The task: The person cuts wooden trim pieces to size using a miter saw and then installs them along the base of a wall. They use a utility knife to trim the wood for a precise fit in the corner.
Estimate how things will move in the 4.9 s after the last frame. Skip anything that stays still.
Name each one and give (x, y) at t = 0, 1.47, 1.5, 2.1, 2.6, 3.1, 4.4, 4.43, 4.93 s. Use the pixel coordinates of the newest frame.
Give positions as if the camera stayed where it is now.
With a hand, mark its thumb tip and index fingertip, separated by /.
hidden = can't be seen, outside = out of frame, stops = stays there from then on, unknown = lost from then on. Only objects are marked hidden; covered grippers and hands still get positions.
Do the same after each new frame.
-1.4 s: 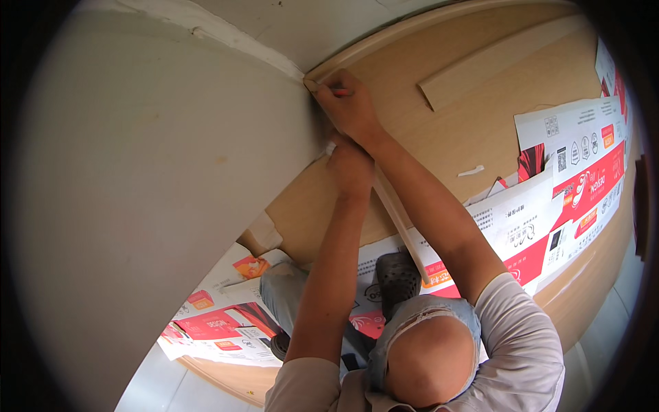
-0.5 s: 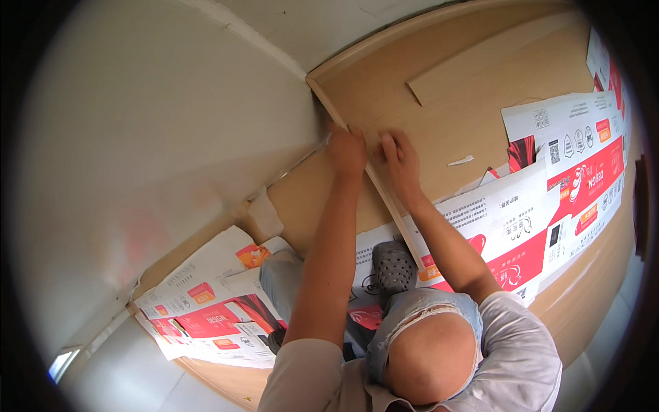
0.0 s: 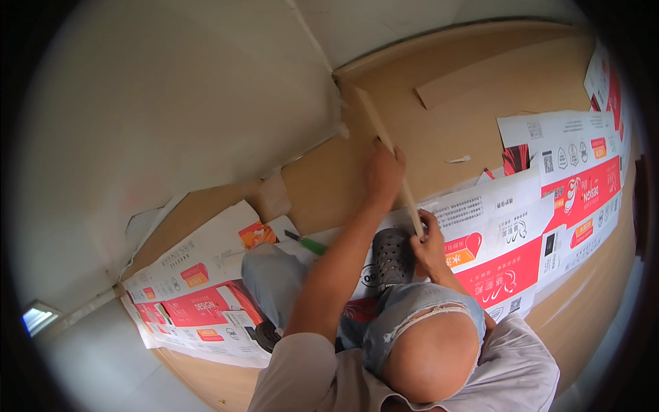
short wooden trim piece: (393, 160) outside outside outside outside outside outside outside outside
left hand: (397, 149)/(385, 146) outside outside outside outside outside outside outside outside
right hand: (415, 235)/(422, 211) outside outside outside outside outside outside outside outside

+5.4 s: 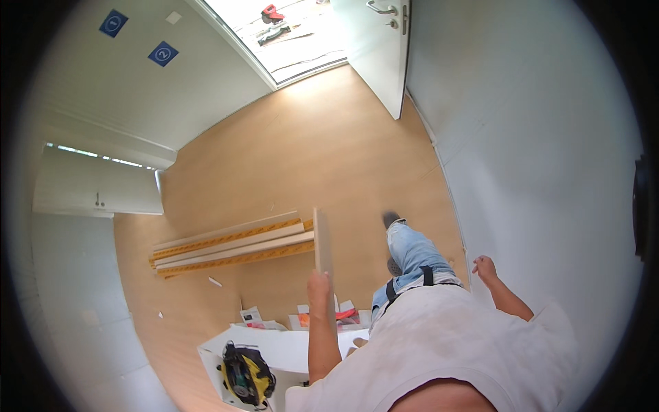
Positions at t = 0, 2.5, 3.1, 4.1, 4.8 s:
short wooden trim piece: (322, 268) (233, 2) (231, 14) (265, 35) (268, 33)
left hand: (328, 274)/(321, 275) (229, 5)/(228, 4) (227, 15)/(228, 14) (263, 37)/(264, 34) (268, 35)/(267, 34)
right hand: (476, 259)/(473, 262) (327, 19)/(325, 19) outside (280, 2)/outside (280, 4)/(282, 4)

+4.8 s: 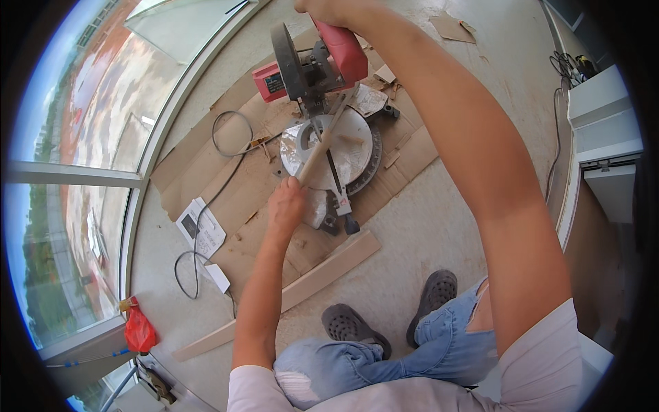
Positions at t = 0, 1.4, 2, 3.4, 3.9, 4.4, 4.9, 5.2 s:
red miter saw: (324, 108) (327, 120) (319, 121) (318, 111) (342, 117) (345, 121) (341, 118) (331, 124)
right hand: (314, 12)/(308, 14) (353, 225)/(358, 221) (379, 212)/(379, 208) outside/(280, 3) (302, 17)/(302, 16) (307, 22)/(306, 23) (302, 20)/(304, 16) (313, 26)/(313, 22)

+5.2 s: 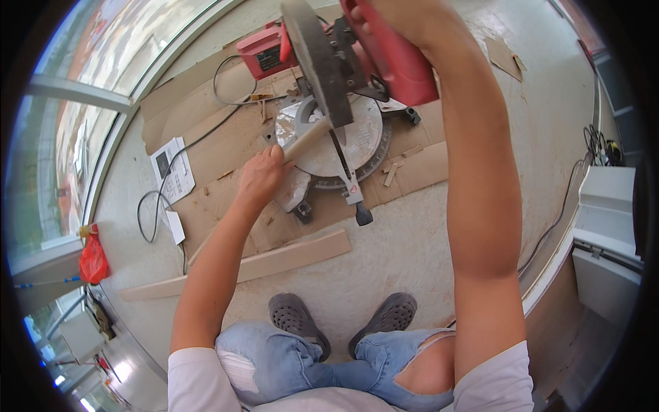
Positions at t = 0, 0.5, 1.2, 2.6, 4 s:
short wooden trim piece: (273, 165) (255, 192) (254, 191) (265, 177) (224, 219)
red miter saw: (335, 103) (315, 104) (324, 114) (326, 94) (326, 94)
small wooden offcut: hidden hidden hidden (340, 113) (421, 219)
left hand: (292, 163)/(276, 159) (296, 163)/(283, 159) (296, 162)/(284, 158) (295, 163)/(283, 156) (250, 210)/(242, 195)
right hand: outside (363, 8)/outside (408, 121)/(419, 92) (354, 105)/(352, 95) (356, 237)/(354, 224)

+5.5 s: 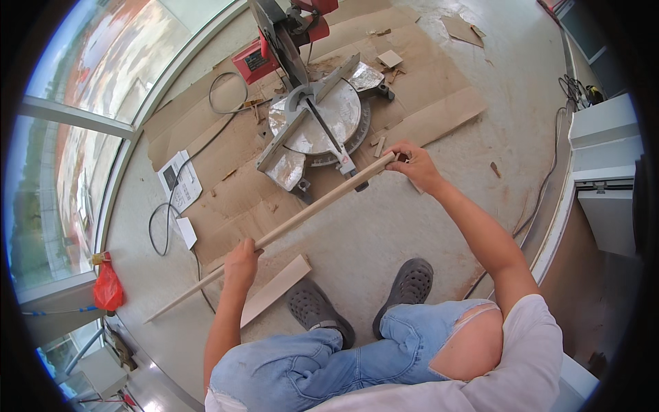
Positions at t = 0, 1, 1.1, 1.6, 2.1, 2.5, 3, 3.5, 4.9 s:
long wooden trim piece: (270, 238) (243, 202) (241, 198) (248, 185) (244, 188) (242, 195) (243, 195) (242, 196) (229, 213)
red miter saw: (307, 91) (312, 87) (310, 87) (311, 86) (317, 90) (314, 88) (322, 86) (317, 81) (297, 93)
left hand: (261, 252)/(252, 247) (251, 201)/(241, 185) (268, 173)/(258, 158) (288, 153)/(280, 147) (288, 151)/(280, 145) (289, 150)/(280, 143) (291, 148)/(287, 144) (293, 145)/(288, 142) (291, 140)/(289, 140)
right hand: (391, 164)/(388, 154) (348, 172)/(357, 186) (349, 166)/(354, 185) (345, 171)/(349, 188) (319, 178)/(321, 190) (334, 180)/(337, 191) outside outside (340, 49)/(352, 41)

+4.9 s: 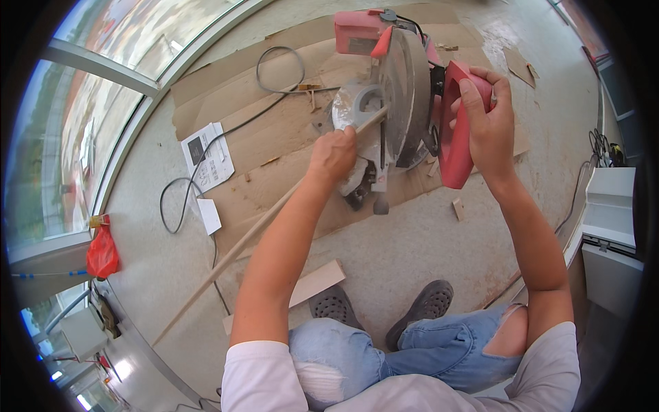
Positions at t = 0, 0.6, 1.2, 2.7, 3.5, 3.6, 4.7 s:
long wooden trim piece: (273, 212) (265, 217) (283, 199) (392, 270) (426, 224) (430, 220) (470, 184)
red miter saw: (391, 103) (390, 107) (395, 86) (387, 96) stops
left hand: (348, 142)/(346, 141) (347, 140)/(345, 139) (352, 146)/(344, 139) (397, 269)/(390, 267) (456, 222)/(447, 224) (463, 216)/(455, 218) (479, 204)/(472, 208)
right hand: (464, 82)/(469, 74) (456, 102)/(465, 88) outside (477, 173)/(478, 173) (504, 169)/(501, 161) (497, 176)/(494, 167) (516, 151)/(513, 135)

